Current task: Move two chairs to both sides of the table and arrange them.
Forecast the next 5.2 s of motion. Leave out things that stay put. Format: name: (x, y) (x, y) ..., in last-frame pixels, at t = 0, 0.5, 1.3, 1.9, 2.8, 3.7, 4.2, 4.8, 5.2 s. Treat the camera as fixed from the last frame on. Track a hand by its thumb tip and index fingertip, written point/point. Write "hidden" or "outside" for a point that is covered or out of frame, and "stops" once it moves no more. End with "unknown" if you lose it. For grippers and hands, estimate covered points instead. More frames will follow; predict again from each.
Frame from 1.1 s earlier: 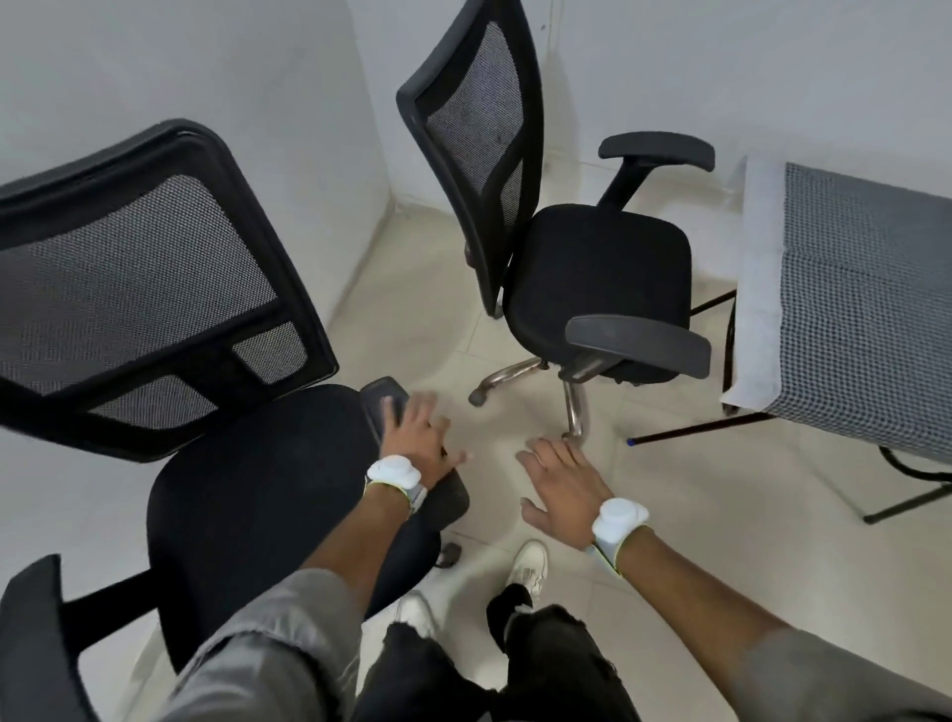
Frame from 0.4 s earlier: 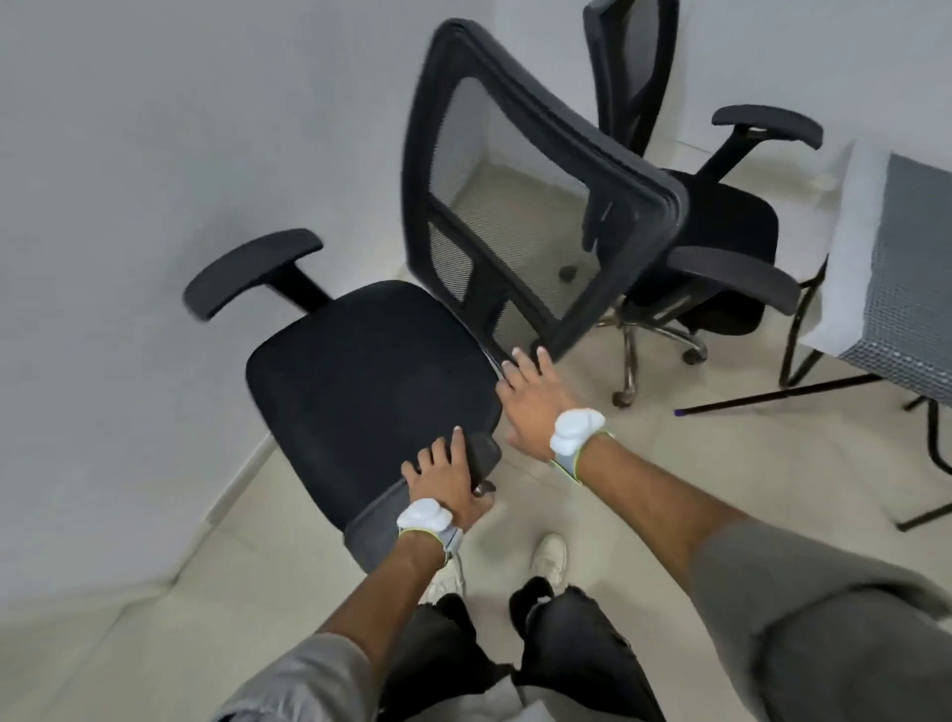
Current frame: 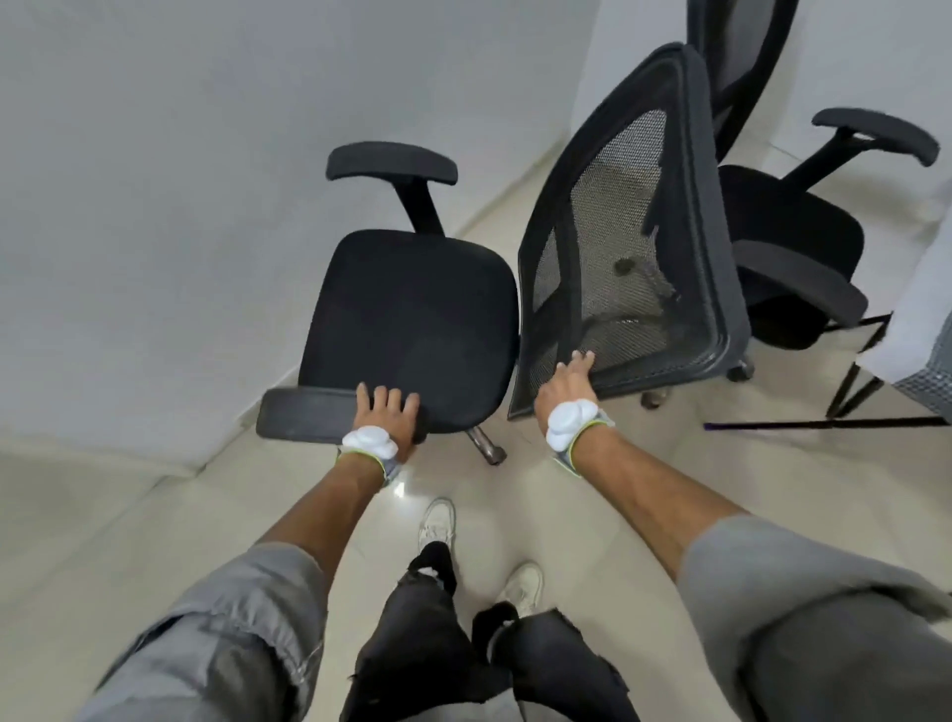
black mesh-back office chair: (461, 327) (465, 432) (466, 544) outside outside outside outside outside outside
left hand: (423, 440)/(409, 397) (375, 534)/(330, 474) (337, 700)/(360, 588) outside outside outside outside outside outside
right hand: (552, 402)/(558, 378) (530, 549)/(540, 533) (532, 707)/(534, 673) outside outside outside outside outside outside

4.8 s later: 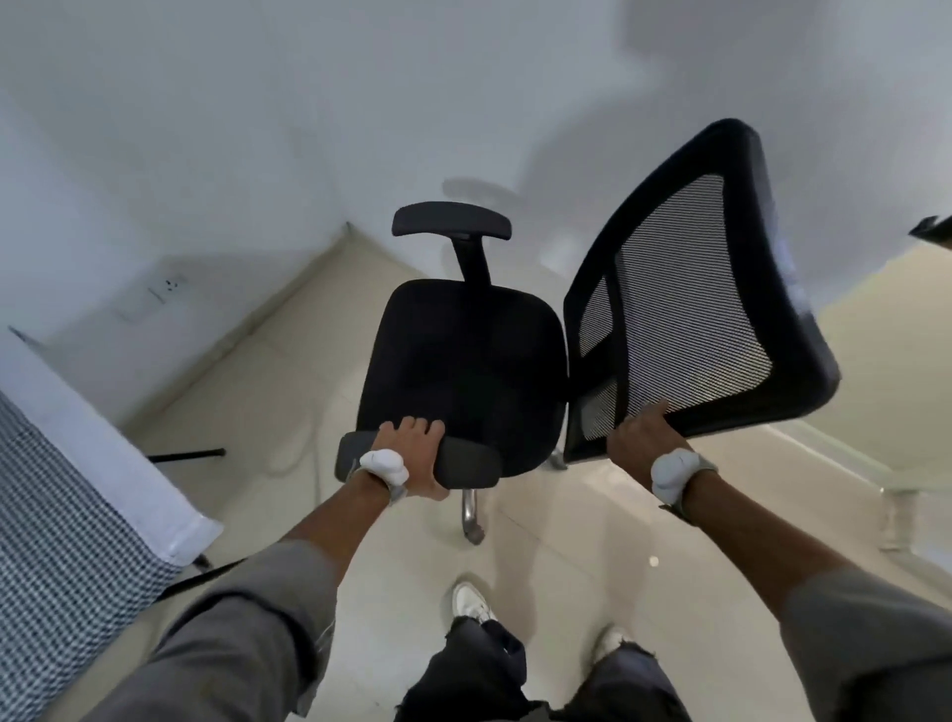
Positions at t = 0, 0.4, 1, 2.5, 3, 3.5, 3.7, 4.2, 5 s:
black mesh-back office chair: (516, 369) (386, 334) (278, 289) (235, 263) (234, 275) (182, 318) (160, 338) (98, 351) (17, 426)
left hand: (443, 494)/(434, 439) (359, 479)/(341, 429) (326, 431)/(286, 401) (291, 403)/(236, 372) (326, 460)/(283, 423) (190, 600)/(132, 577) (150, 657)/(92, 632) (89, 646)/(38, 617) outside
right hand: (636, 433)/(638, 440) (520, 376)/(524, 379) (422, 291)/(417, 280) (359, 260)/(351, 248) (318, 353)/(297, 341) (225, 473)/(180, 459) (236, 491)/(189, 469) (175, 521)/(158, 498) outside

